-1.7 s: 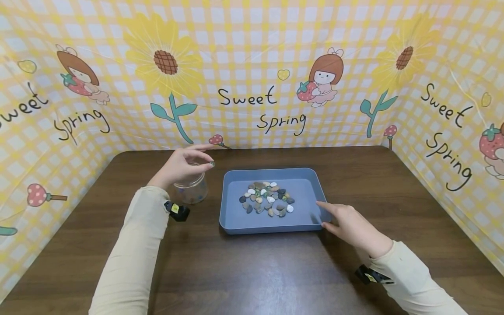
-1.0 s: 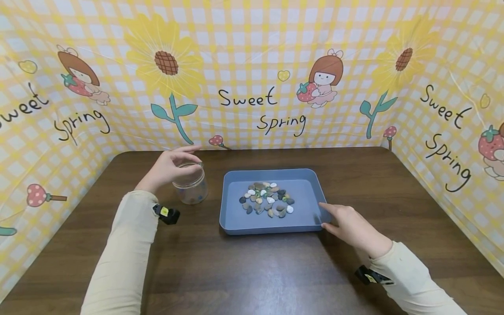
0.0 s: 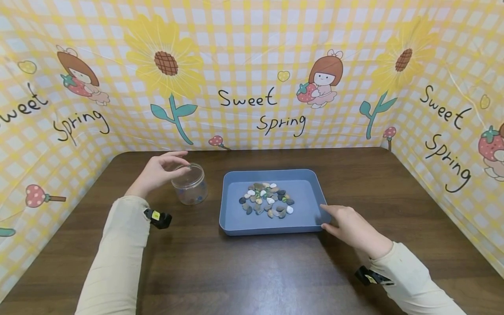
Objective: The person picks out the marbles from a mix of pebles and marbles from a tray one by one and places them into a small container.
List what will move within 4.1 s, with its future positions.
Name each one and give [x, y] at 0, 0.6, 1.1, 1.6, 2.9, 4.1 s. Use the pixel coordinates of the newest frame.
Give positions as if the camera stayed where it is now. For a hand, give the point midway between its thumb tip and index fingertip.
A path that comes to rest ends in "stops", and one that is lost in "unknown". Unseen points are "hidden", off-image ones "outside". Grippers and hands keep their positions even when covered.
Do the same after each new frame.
left hand: [183, 167] [178, 172] [178, 178] [179, 176] [234, 162] [271, 185]

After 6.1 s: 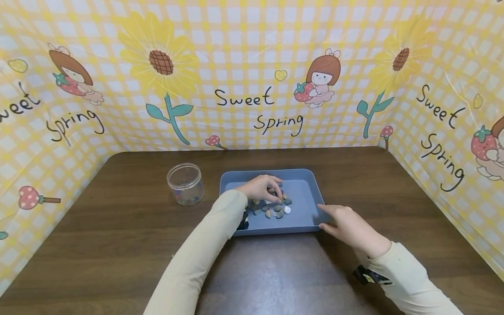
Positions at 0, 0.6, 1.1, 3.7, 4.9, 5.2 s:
yellow-green glass marble: [283, 200] [284, 202] [285, 203] [260, 177] [240, 171] [233, 169]
left hand: [272, 200] [275, 202] [274, 203] [251, 177] [231, 171] [224, 169]

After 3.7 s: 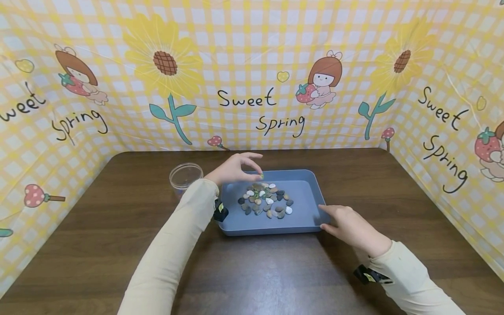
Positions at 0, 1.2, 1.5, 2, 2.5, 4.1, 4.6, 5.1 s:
yellow-green glass marble: [261, 177] [242, 170] [235, 169] [220, 166] [203, 165] [197, 177] hidden hidden
left hand: [253, 177] [233, 171] [226, 169] [211, 168] [194, 168] [188, 178] [191, 171] [210, 164]

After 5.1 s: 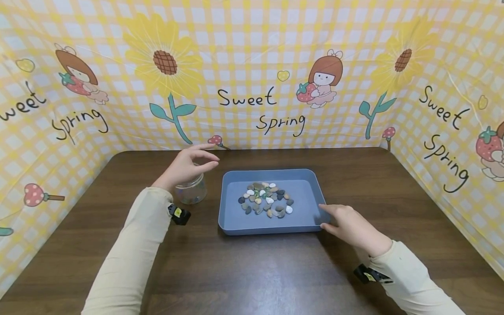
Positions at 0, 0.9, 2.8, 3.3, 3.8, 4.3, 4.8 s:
left hand: [210, 163] [244, 166] [258, 193] stops

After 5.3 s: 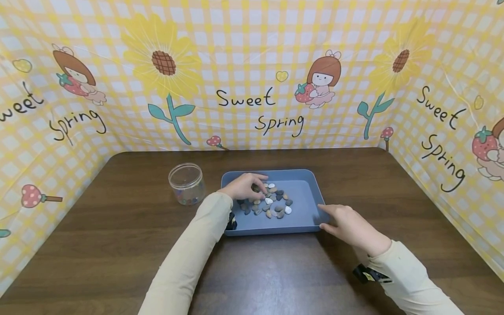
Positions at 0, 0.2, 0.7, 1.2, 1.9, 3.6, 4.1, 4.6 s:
green glass marble: [265, 196] [265, 193] [265, 189] [264, 185] [263, 182] [252, 174] [245, 172] [236, 169]
left hand: [257, 195] [257, 193] [256, 189] [255, 186] [254, 182] [243, 173] [236, 172] [227, 169]

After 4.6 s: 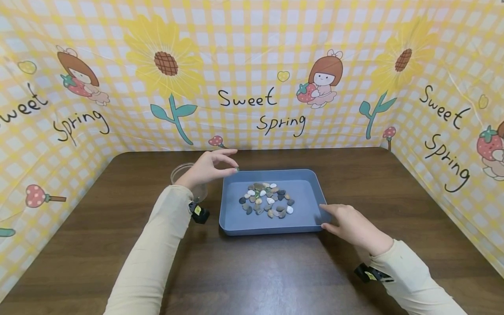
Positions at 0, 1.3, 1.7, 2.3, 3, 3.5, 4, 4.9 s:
green glass marble: [238, 169] [214, 166] [204, 166] [194, 173] hidden hidden hidden hidden
left hand: [229, 169] [206, 166] [195, 167] [187, 174] [185, 180] [188, 174] [207, 169] [242, 168]

